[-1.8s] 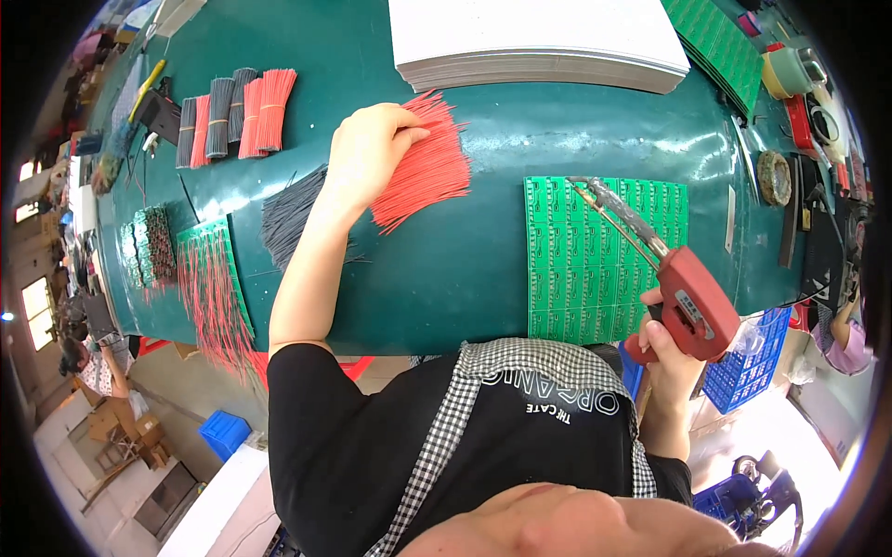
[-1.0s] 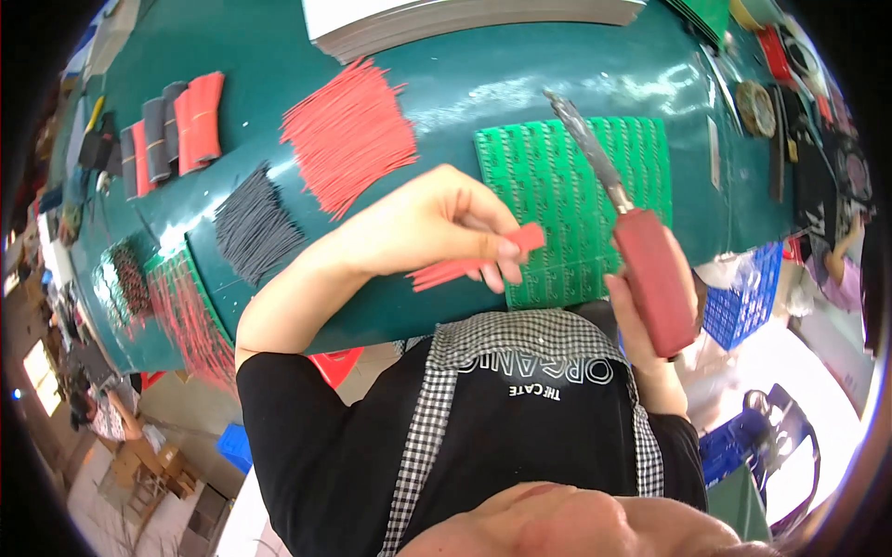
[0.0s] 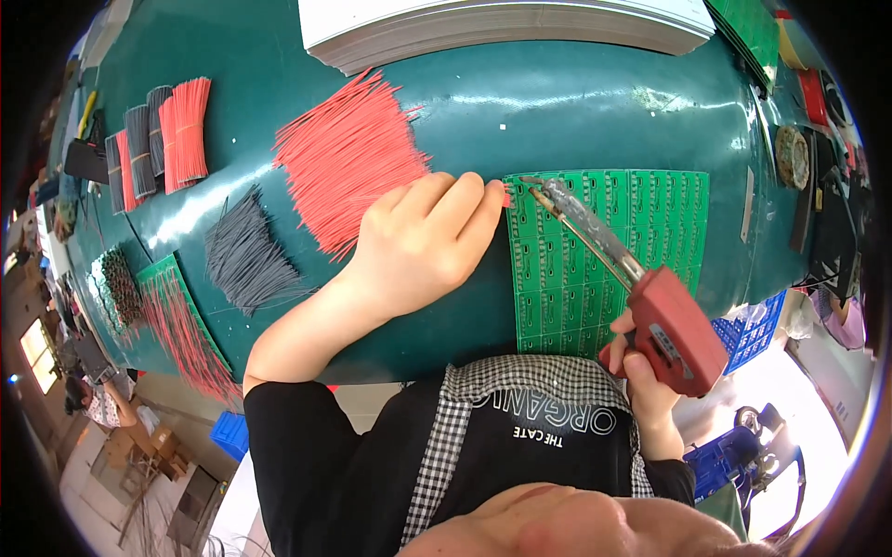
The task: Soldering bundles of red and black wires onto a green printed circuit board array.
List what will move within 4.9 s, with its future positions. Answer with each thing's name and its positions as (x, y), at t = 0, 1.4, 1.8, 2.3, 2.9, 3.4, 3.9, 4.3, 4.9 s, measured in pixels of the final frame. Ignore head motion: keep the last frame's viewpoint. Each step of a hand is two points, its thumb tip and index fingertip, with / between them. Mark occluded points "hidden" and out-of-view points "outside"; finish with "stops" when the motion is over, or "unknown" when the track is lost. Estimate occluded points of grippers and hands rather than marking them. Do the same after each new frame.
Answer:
red soldering gun: (662, 306) (674, 306) (663, 306) (654, 306) (666, 308) (663, 307) (683, 306) (677, 307) (686, 311)
small bunch of red wires: (505, 196) (505, 193) (530, 193) (530, 192) (531, 193) (532, 194) (554, 192) (557, 191) (567, 191)
left hand: (471, 209)/(487, 185) (475, 200)/(480, 186) (504, 193)/(506, 188) (503, 192)/(502, 186) (498, 197)/(519, 178) (499, 200)/(522, 179) (509, 203)/(538, 179) (532, 192)/(532, 190) (519, 199)/(540, 181)
right hand: (618, 362)/(639, 290) (632, 363)/(645, 292) (618, 364)/(652, 283) (602, 366)/(642, 289) (620, 366)/(652, 287) (619, 365)/(654, 284) (645, 360)/(662, 296) (643, 360)/(652, 301) (638, 368)/(670, 294)

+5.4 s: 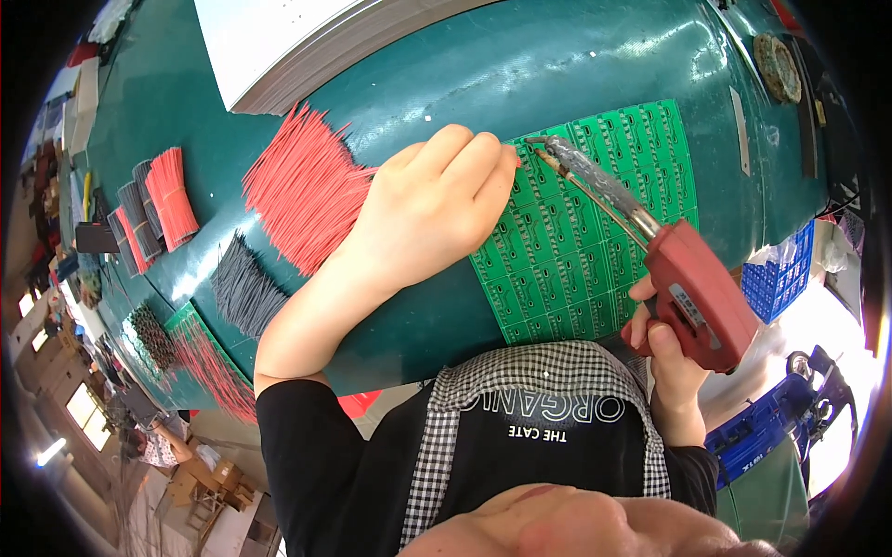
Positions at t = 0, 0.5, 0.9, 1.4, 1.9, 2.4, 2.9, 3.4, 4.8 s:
red soldering gun: (682, 262) (672, 263) (691, 260) (672, 261) (728, 227) (711, 235) (726, 232) (692, 259) (712, 255)
small bunch of red wires: (516, 162) hidden hidden hidden hidden (405, 215) (501, 122) hidden (557, 157)
left hand: (487, 175)/(496, 157) (491, 171)/(494, 162) (480, 178)/(497, 155) (479, 175)/(499, 153) (478, 167)/(485, 151) (512, 207)/(514, 192) (477, 148)/(488, 117) (512, 178)/(523, 157) (527, 176)/(543, 148)
right hand: (645, 330)/(661, 255) (628, 333)/(650, 263) (651, 331)/(668, 252) (628, 337)/(656, 249) (735, 256)/(712, 203) (719, 260)/(695, 209) (698, 302)/(697, 228) (657, 322)/(673, 238) (685, 314)/(695, 232)

